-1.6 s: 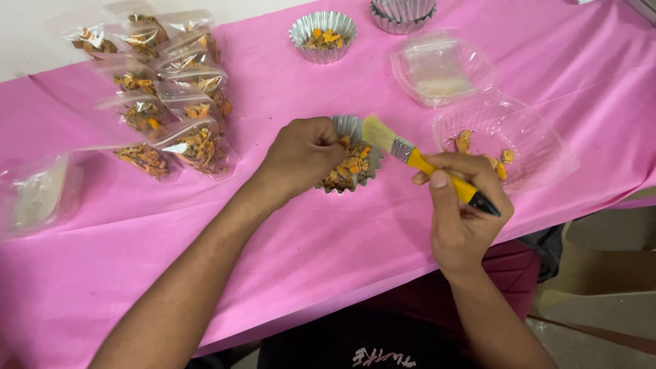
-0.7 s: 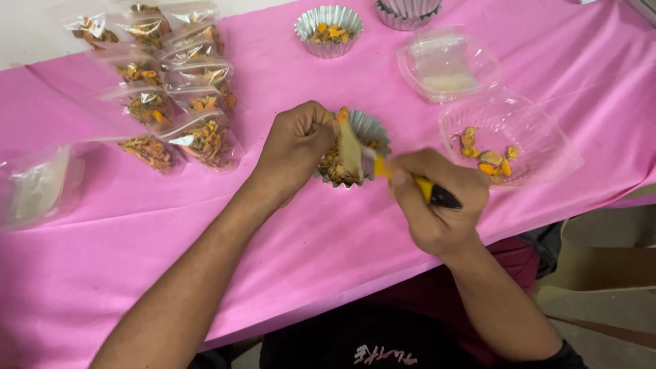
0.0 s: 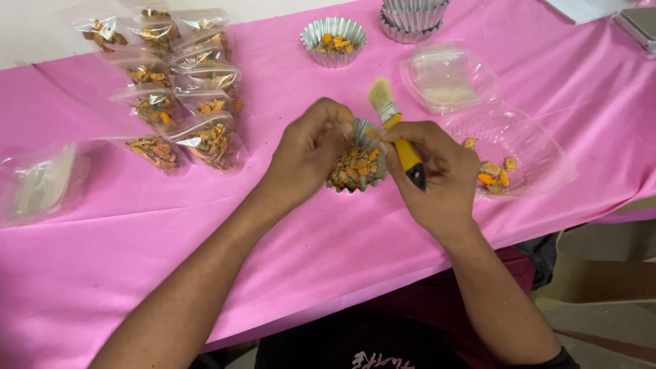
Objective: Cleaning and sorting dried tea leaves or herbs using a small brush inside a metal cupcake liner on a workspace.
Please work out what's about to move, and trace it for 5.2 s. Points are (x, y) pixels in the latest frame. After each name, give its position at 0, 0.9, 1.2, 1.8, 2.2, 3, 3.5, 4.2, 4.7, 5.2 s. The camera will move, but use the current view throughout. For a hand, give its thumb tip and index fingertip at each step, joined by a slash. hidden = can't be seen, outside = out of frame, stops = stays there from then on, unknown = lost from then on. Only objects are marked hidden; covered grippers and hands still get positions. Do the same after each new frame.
yellow-handled paintbrush: (399, 136) (439, 161) (416, 173) (429, 179) (433, 177) (428, 181) (400, 176) (389, 139) (384, 158) (405, 196)
dried orange herb piece: (373, 134) (361, 140) (356, 131) hidden hidden hidden hidden hidden hidden hidden
dried orange herb piece: hidden hidden hidden hidden hidden hidden (340, 140) (362, 145) (360, 155) (348, 152)
left hand: (344, 128)/(349, 134) (348, 140)/(355, 147) (352, 139)/(358, 148) (399, 114)/(413, 110) (330, 154)/(335, 154) (331, 163)/(335, 168) (340, 139)/(351, 145) (359, 147)/(366, 152) (358, 151)/(363, 150) (347, 144)/(348, 148)
right hand: (384, 143)/(386, 137) (424, 169)/(414, 153) (406, 180)/(397, 172) (427, 177)/(417, 166) (433, 176)/(425, 165) (426, 180)/(418, 171) (393, 179)/(388, 167) (355, 152)/(362, 136) (365, 173)/(358, 166) (398, 195)/(388, 180)

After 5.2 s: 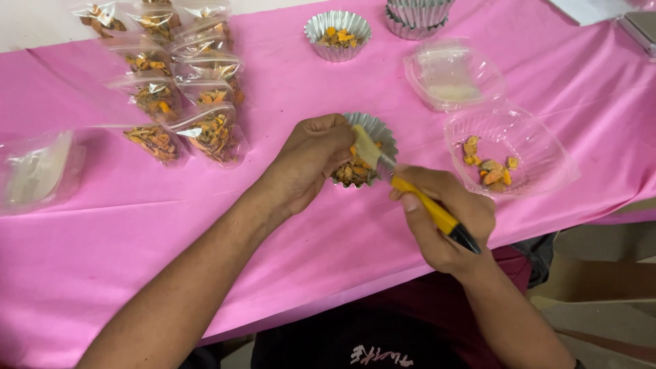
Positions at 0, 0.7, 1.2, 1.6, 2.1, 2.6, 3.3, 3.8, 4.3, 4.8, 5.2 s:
yellow-handled paintbrush: (412, 192) (417, 166) (435, 166) (436, 167) (401, 147) (393, 151) (426, 198) (440, 185) (445, 183) (443, 187) (423, 198)
dried orange herb piece: hidden hidden (350, 144) (360, 143) (370, 151) (366, 155) (364, 139) hidden hidden hidden hidden
left hand: (353, 138)/(353, 142) (352, 174)/(343, 181) (340, 143)/(348, 153) (355, 133)/(359, 148) (366, 145)/(370, 151) (369, 144)/(372, 156) (357, 133)/(360, 150) (486, 122)/(485, 128) (364, 173)/(358, 179) (352, 159)/(355, 168) (348, 135)/(350, 143)
right hand: (406, 190)/(395, 175) (410, 163)/(407, 147) (429, 162)/(423, 148) (438, 166)/(430, 152) (378, 149)/(373, 141) (373, 161)/(372, 154) (405, 191)/(397, 188) (425, 175)/(421, 169) (432, 178)/(433, 168) (435, 181)/(439, 168) (414, 188)/(408, 179)

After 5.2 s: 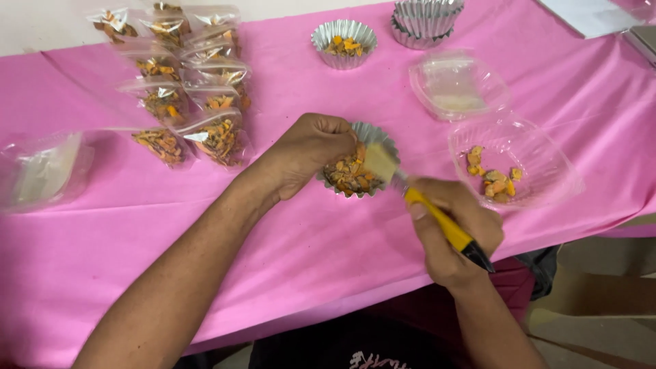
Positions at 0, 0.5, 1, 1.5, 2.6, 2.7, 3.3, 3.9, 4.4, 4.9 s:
yellow-handled paintbrush: (426, 208) (413, 146) (396, 156) (397, 156) (404, 193) (419, 185) (433, 179) (439, 180) (440, 180) (435, 189)
left hand: (353, 143)/(353, 151) (361, 151)/(363, 156) (368, 152)/(369, 161) (365, 152)/(376, 149) (485, 111)/(502, 104) (435, 98)/(453, 89) (333, 171)/(331, 172) (366, 178)/(365, 184) (361, 150)/(366, 161) (372, 143)/(377, 157)
right hand: (417, 198)/(411, 189) (393, 151)/(383, 131) (378, 156)/(372, 151) (370, 161)/(370, 149) (399, 198)/(389, 176) (415, 190)/(407, 167) (429, 180)/(430, 164) (435, 185)/(440, 167) (434, 183)/(436, 167) (431, 187)/(425, 174)

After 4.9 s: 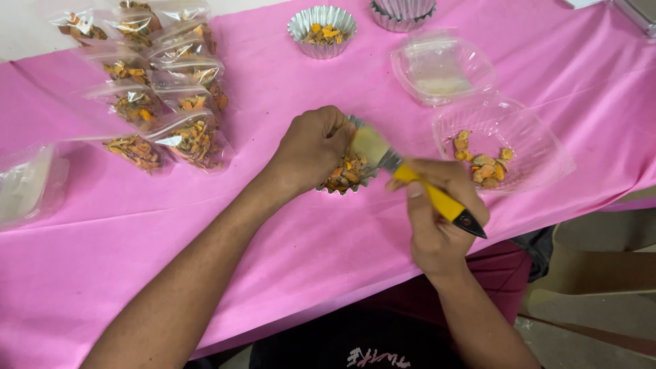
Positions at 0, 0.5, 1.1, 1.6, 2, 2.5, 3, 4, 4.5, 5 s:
yellow-handled paintbrush: (416, 181) (396, 135) (386, 133) (431, 181) (422, 201) (423, 195) (438, 191) (439, 194) (436, 194) (429, 181)
dried orange herb piece: (350, 137) (370, 136) (361, 139) (358, 128) (366, 124) (420, 105) hidden hidden hidden hidden
left hand: (353, 137)/(360, 150) (359, 137)/(367, 145) (356, 132)/(365, 149) (348, 135)/(363, 139) (361, 118)/(362, 135) (415, 104)/(409, 113) (362, 175)/(358, 180) (321, 168)/(323, 172) (331, 176)/(336, 179) (344, 133)/(348, 141)
right hand: (412, 180)/(406, 167) (367, 144)/(370, 126) (363, 148)/(365, 138) (415, 182)/(408, 164) (404, 202)/(395, 182) (413, 192)/(405, 177) (427, 189)/(428, 172) (426, 193)/(423, 178) (424, 193)/(422, 178) (412, 179)/(407, 164)

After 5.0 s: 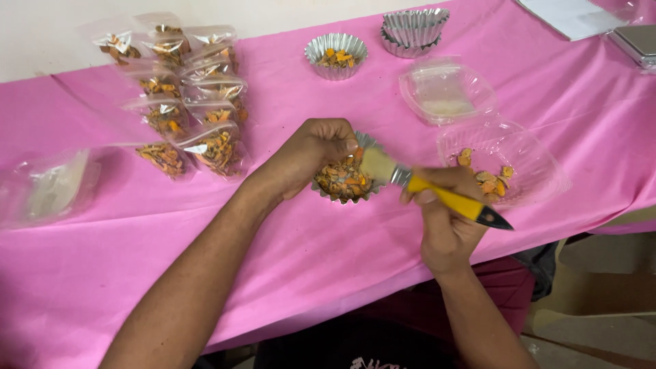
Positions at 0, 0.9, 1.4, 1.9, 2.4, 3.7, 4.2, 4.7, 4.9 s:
yellow-handled paintbrush: (435, 192) (401, 160) (411, 199) (415, 198) (429, 190) (427, 185) (400, 163) (400, 161) (418, 188)
dried orange herb piece: (358, 154) (366, 157) (354, 145) (443, 130) hidden hidden hidden hidden hidden
dried orange herb piece: hidden hidden hidden hidden hidden (360, 159) (359, 161) (365, 159) (349, 146)
left hand: (356, 148)/(360, 155) (367, 144)/(371, 156) (354, 144)/(359, 148) (444, 132)/(443, 135) (347, 179)/(346, 181) (349, 161)/(353, 165) (358, 151)/(367, 155) (355, 160)/(363, 166) (349, 145)/(353, 156)
right hand: (419, 190)/(414, 176) (381, 160)/(374, 158) (392, 185)/(390, 183) (402, 185)/(396, 172) (415, 178)/(412, 167) (417, 173)/(403, 170) (378, 156)/(376, 156) (388, 159)/(382, 139) (402, 176)/(403, 163)

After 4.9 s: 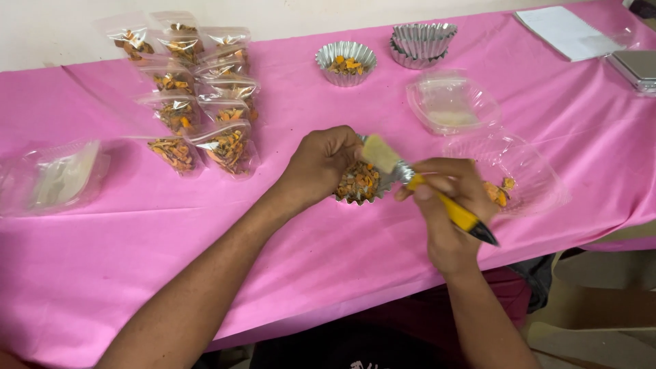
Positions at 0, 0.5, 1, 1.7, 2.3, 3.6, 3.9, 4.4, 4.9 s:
yellow-handled paintbrush: (428, 193) (421, 194) (423, 201) (431, 196) (421, 205) (427, 191) (420, 222) (417, 215) (451, 197)
dried orange herb piece: (360, 151) (360, 156) (474, 152) hidden hidden hidden hidden hidden hidden
dried orange herb piece: hidden hidden hidden hidden (358, 158) (376, 173) (374, 151) (452, 139) hidden
left hand: (359, 150)/(363, 160) (359, 149)/(364, 160) (464, 144)/(474, 141) (366, 190)/(367, 192) (348, 157)/(348, 167) (372, 171)/(383, 173) (368, 154)/(371, 161) (441, 139)/(441, 140) (353, 163)/(357, 162)
right hand: (414, 181)/(415, 169) (413, 188)/(401, 190) (411, 190)/(409, 177) (423, 186)/(423, 177) (414, 194)/(412, 181) (421, 186)/(409, 170) (434, 208)/(408, 198) (423, 196)/(400, 195) (464, 183)/(443, 175)

